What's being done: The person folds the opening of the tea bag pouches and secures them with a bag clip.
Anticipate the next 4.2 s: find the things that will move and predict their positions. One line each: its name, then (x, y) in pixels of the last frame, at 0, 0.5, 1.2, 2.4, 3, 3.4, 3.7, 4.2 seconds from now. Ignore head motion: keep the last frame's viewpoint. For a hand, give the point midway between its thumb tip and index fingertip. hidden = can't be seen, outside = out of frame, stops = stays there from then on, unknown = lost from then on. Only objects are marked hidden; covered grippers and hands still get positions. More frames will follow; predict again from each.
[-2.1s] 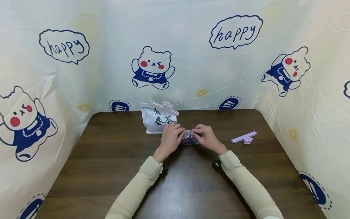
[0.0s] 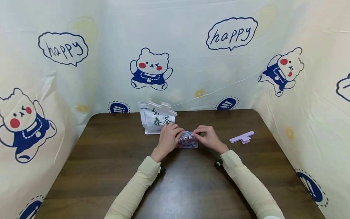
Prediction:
right hand: (187, 135) (188, 135) (190, 135) (193, 135) (217, 135) (238, 140) (237, 140) (235, 142)

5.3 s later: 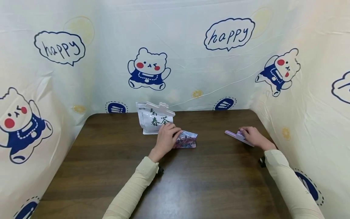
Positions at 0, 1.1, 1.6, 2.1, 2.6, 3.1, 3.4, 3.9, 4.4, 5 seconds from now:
purple bag clip: (240, 137) (236, 135) (223, 131) (209, 132) (204, 133) (204, 134) (202, 135) (197, 135) (192, 134) (188, 133)
right hand: (235, 131) (230, 131) (220, 130) (208, 130) (204, 130) (201, 131) (200, 133) (195, 133) (191, 132) (187, 131)

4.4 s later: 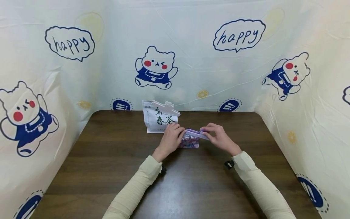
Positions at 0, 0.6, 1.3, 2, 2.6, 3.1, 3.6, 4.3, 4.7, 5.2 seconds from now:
small purple patterned tea pouch: (189, 141) (188, 140) (185, 139) (185, 138) (184, 138) (186, 139) (185, 139) (191, 140) (196, 140) (203, 130)
purple bag clip: (199, 134) (195, 133) (190, 131) (188, 131) (186, 130) (187, 130) (187, 130) (191, 131) (196, 131) (203, 120)
left hand: (181, 131) (178, 130) (172, 129) (172, 127) (171, 126) (173, 128) (174, 127) (180, 130) (186, 129) (194, 118)
right hand: (196, 132) (192, 131) (190, 130) (188, 129) (185, 127) (186, 128) (186, 127) (182, 133) (190, 132) (197, 121)

